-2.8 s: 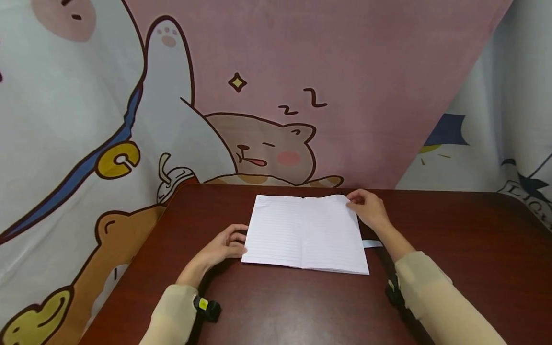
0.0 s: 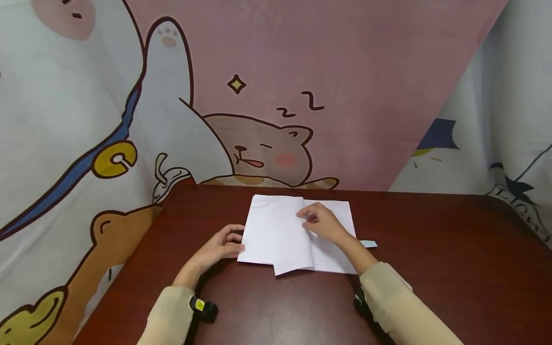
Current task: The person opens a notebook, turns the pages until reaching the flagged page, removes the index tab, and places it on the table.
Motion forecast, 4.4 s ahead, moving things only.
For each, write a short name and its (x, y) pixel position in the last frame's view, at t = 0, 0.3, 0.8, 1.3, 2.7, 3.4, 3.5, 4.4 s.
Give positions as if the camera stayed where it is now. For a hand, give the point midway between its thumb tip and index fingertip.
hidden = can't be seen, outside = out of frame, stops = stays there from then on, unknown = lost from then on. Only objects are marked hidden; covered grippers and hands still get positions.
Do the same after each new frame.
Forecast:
right hand: (307, 222) (305, 222) (299, 224) (297, 227) (349, 202) (354, 210) (353, 210) (357, 204)

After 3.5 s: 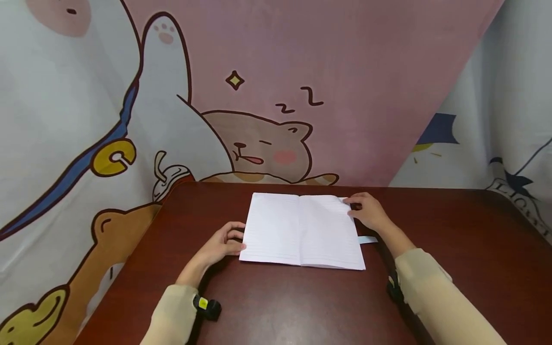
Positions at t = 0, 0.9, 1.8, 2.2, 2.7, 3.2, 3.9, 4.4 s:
right hand: (353, 206) (357, 200) (358, 205) (356, 204) (353, 203) (348, 203) (331, 205) (324, 211)

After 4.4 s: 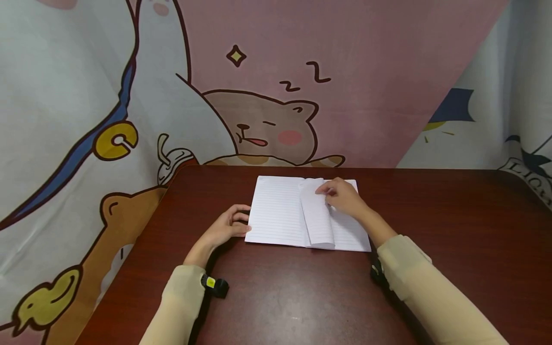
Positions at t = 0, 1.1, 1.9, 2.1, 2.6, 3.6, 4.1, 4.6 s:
right hand: (329, 195) (315, 196) (305, 204) (307, 203) (322, 192) (344, 185) (348, 186) (352, 186)

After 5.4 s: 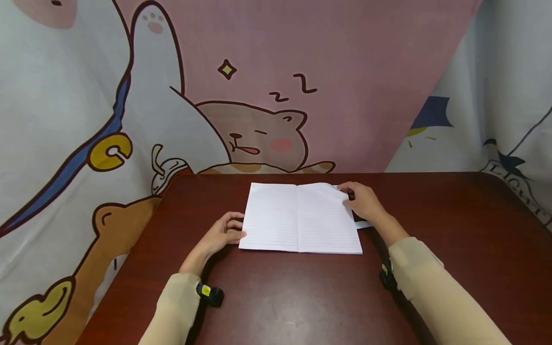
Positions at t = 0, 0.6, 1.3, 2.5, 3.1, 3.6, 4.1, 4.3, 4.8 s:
left hand: (251, 225) (251, 225) (251, 225) (251, 225) (251, 225) (249, 223) (249, 224) (249, 224) (259, 210)
right hand: (348, 194) (351, 188) (337, 189) (319, 202) (312, 203) (301, 208) (298, 211) (308, 205) (349, 199)

